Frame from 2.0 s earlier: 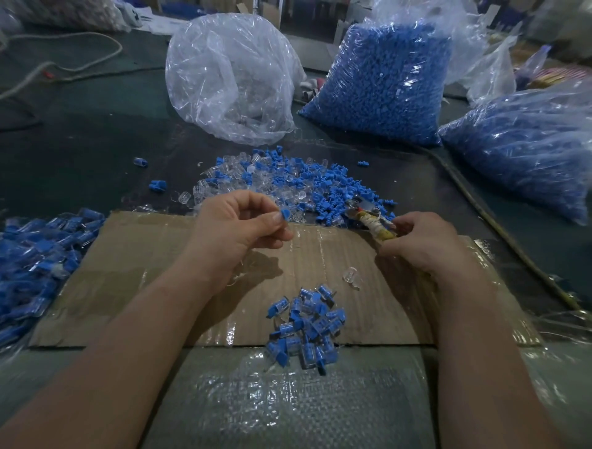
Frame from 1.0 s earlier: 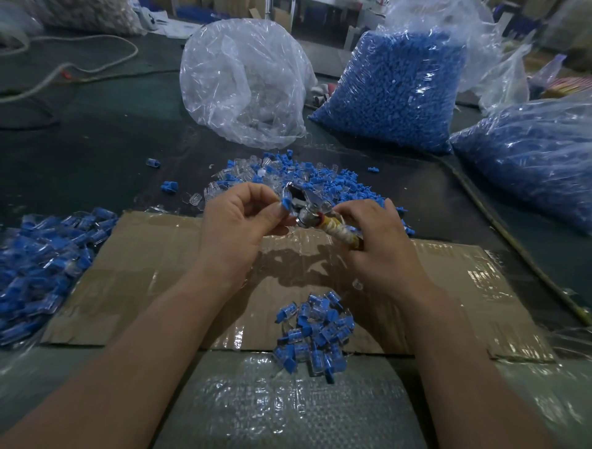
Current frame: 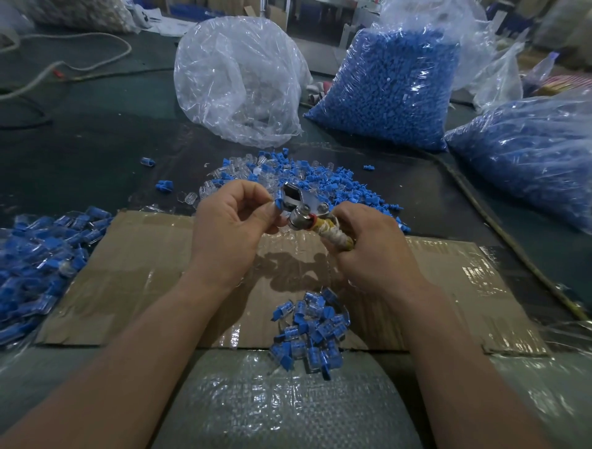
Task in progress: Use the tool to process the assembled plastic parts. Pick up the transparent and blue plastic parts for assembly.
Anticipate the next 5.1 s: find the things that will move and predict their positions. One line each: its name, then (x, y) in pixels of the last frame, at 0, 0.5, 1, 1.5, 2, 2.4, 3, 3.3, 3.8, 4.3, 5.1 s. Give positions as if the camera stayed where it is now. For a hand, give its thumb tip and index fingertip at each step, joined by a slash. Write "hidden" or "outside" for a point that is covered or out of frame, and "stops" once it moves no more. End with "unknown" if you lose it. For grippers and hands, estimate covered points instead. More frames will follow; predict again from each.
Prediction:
pliers with red and yellow-wrapped handles: (333, 231) (343, 231) (385, 225) (388, 233) (390, 227) (408, 243) stops
assembled blue and clear plastic part: (278, 203) (270, 196) (331, 299) (347, 303) (347, 303) (347, 303) (347, 303) (347, 303) (347, 303) hidden hidden
clear plastic housing: hidden hidden hidden hidden hidden (274, 224) (276, 218) (284, 218) (287, 220) (292, 222) (296, 225)
small blue plastic insert: hidden hidden hidden hidden hidden hidden (332, 225) (330, 226) (342, 225) (312, 210) (306, 221)
left hand: (276, 206)/(280, 203) (267, 200)/(269, 196) (337, 300)/(336, 295) (284, 227)/(287, 208) (286, 231)/(292, 219) (287, 226)/(281, 215) (284, 221)/(292, 197) (291, 224)/(292, 199) (295, 227)/(295, 212) (301, 232)/(299, 214) (299, 234)/(306, 216)
right hand: (326, 240)/(327, 232) (336, 240)/(328, 219) (364, 237)/(393, 215) (361, 243)/(395, 223) (364, 223)/(397, 201) (321, 217)/(325, 186) (321, 223)/(320, 220) (319, 220)/(319, 217) (320, 220)/(321, 221) (311, 212)/(318, 208) (293, 232)/(305, 223)

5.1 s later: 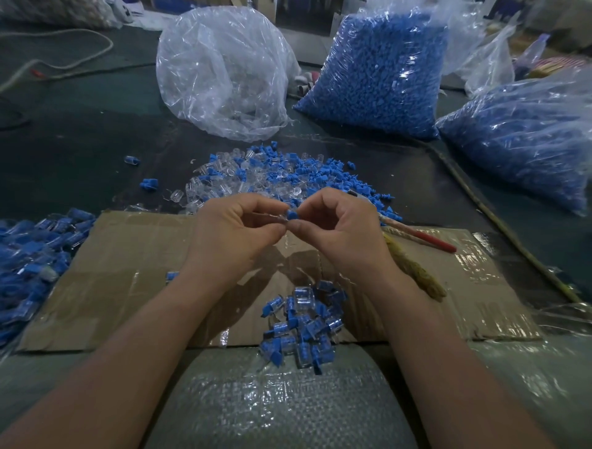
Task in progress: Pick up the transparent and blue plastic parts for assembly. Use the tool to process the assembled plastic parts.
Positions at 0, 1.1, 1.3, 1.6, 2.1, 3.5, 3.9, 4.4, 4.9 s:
pliers with red and yellow-wrapped handles: (390, 233) (390, 233) (390, 233) (390, 233) (390, 233) (320, 217) (317, 220) stops
clear plastic housing: (282, 218) (283, 221) (284, 222) (284, 227) (278, 221) (265, 198) stops
small blue plastic insert: (292, 214) (288, 220) (289, 221) (288, 227) (282, 219) (266, 193) (265, 193) (266, 196) (267, 198)
left hand: (286, 228)/(292, 209) (284, 227)/(283, 220) (285, 230)/(284, 222) (287, 235)/(284, 226) (281, 228)/(277, 222) (265, 200)/(262, 194) (266, 202)/(263, 195) stops
right hand: (280, 225)/(291, 216) (281, 230)/(281, 196) (284, 230)/(283, 195) (286, 233)/(284, 199) (347, 205)/(356, 186) (324, 233)/(316, 207) (320, 236)/(315, 213) (316, 241)/(309, 220) (319, 240)/(310, 224)

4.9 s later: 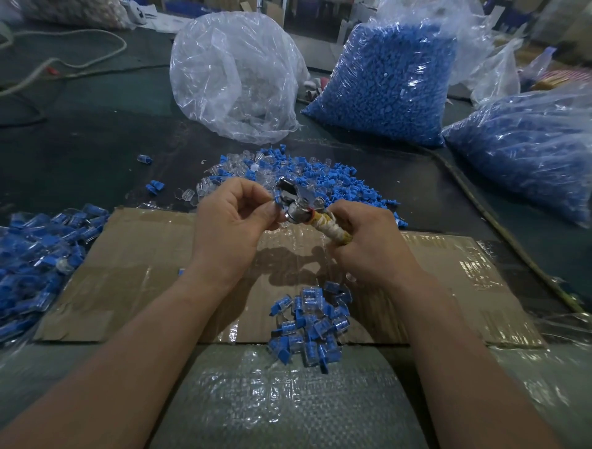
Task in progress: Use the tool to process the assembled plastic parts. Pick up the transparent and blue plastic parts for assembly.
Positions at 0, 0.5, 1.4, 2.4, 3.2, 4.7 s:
pliers with red and yellow-wrapped handles: (329, 225) (335, 224) (377, 224) (399, 237) stops
small blue plastic insert: (332, 229) (332, 229) (332, 229) (332, 229) (330, 230) (305, 224)
left hand: (277, 206)/(277, 200) (271, 200)/(271, 195) (293, 229)/(301, 228) (295, 230)/(296, 214) (290, 225)/(292, 212) (302, 233)/(311, 215)
right hand: (326, 243)/(318, 226) (329, 237)/(324, 214) (354, 237)/(388, 219) (360, 195)/(368, 187) (327, 224)/(321, 220) (300, 224)/(307, 226)

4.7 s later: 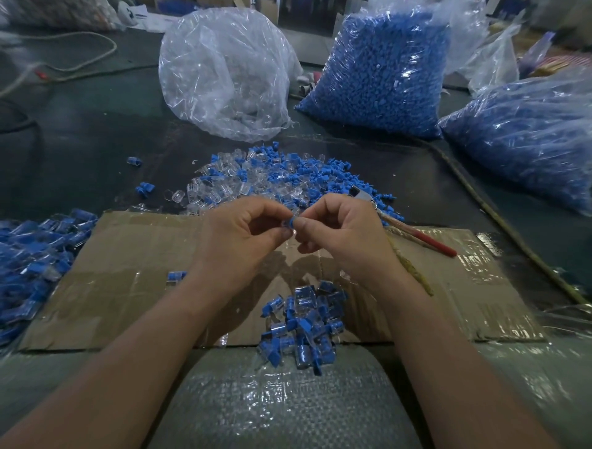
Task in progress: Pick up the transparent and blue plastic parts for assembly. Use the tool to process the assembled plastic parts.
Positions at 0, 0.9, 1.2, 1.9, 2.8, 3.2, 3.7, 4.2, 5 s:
pliers with red and yellow-wrapped handles: (391, 232) (391, 232) (391, 232) (391, 232) (391, 232) (391, 232) (391, 232) (375, 226) (322, 212)
clear plastic housing: (285, 225) (293, 222) (286, 224) (284, 224) (289, 227) (285, 231) (277, 218) (274, 214) (261, 197)
small blue plastic insert: (291, 222) (296, 217) (290, 223) (290, 222) (293, 228) (289, 231) (281, 216) (277, 212) (260, 192)
left hand: (292, 232)/(300, 213) (293, 229)/(299, 211) (292, 232)/(289, 224) (286, 234)/(292, 225) (290, 236)/(289, 228) (287, 239)/(286, 235) (278, 221)/(275, 217) (274, 218)/(272, 212) (263, 199)/(261, 194)
right hand: (290, 222)/(296, 224) (300, 229)/(292, 210) (286, 241)/(289, 220) (292, 227)/(283, 198) (284, 238)/(282, 216) (281, 242)/(279, 213) (355, 218)/(378, 188) (369, 245)/(387, 231) (332, 228)/(323, 200)

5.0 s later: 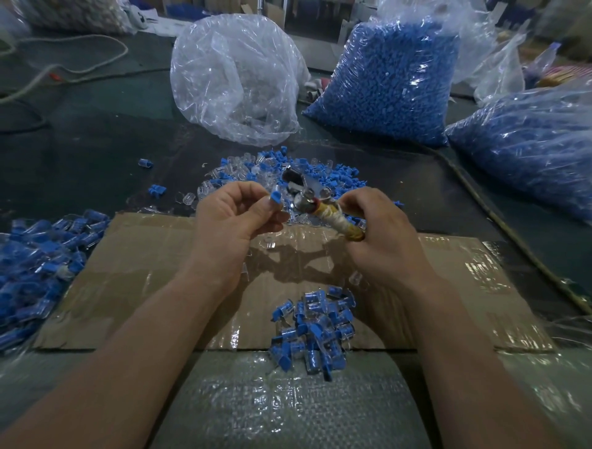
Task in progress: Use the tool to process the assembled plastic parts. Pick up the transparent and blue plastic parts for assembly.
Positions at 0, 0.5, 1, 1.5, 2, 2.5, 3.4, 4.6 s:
pliers with red and yellow-wrapped handles: (339, 219) (337, 228) (333, 229) (375, 218) (391, 225) (395, 229) (417, 241) (417, 241)
clear plastic housing: (275, 202) (278, 202) (275, 202) (314, 258) hidden hidden hidden hidden
small blue plastic insert: (276, 197) (278, 197) (275, 199) (319, 261) hidden hidden hidden hidden
clear plastic housing: hidden hidden hidden hidden hidden (268, 237) (272, 215) (275, 223)
left hand: (276, 204)/(275, 199) (278, 205)/(278, 200) (277, 203)/(277, 200) (312, 258)/(316, 255) (277, 223)/(287, 210) (282, 231)/(280, 206) (274, 216)/(280, 199) (275, 222)/(285, 204)
right hand: (342, 234)/(333, 206) (332, 239)/(330, 219) (328, 239)/(320, 214) (356, 233)/(377, 203) (367, 242)/(398, 217) (370, 244)/(404, 222) (339, 208)/(337, 178) (331, 221)/(314, 210)

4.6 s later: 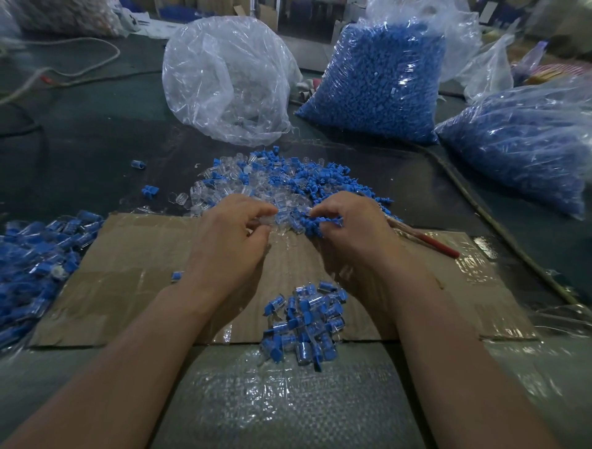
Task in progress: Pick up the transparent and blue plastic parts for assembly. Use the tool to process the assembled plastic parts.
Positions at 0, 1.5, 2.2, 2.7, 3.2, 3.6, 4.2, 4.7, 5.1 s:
pliers with red and yellow-wrapped handles: (400, 232) (400, 232) (400, 232) (400, 232) (400, 232) (400, 232) (400, 232) (400, 232) (387, 231)
clear plastic housing: (266, 220) (279, 206) (284, 218) (283, 221) (286, 223) (285, 223) (286, 228) (278, 220) (279, 219)
small blue plastic insert: (314, 221) (286, 207) (292, 218) (288, 220) (295, 216) (295, 217) (292, 227) (283, 218) (284, 217)
left hand: (266, 219)/(276, 201) (280, 200)/(286, 207) (283, 218)/(296, 205) (285, 225)/(285, 218) (284, 226)/(290, 217) (284, 228)/(288, 219) (289, 236)/(287, 226) (280, 223)/(277, 220) (279, 221)/(277, 217)
right hand: (322, 218)/(305, 208) (289, 210)/(289, 199) (281, 232)/(286, 191) (280, 237)/(279, 212) (285, 229)/(287, 213) (286, 229)/(286, 212) (286, 240)/(282, 207) (330, 214)/(338, 185) (369, 253)/(397, 222)

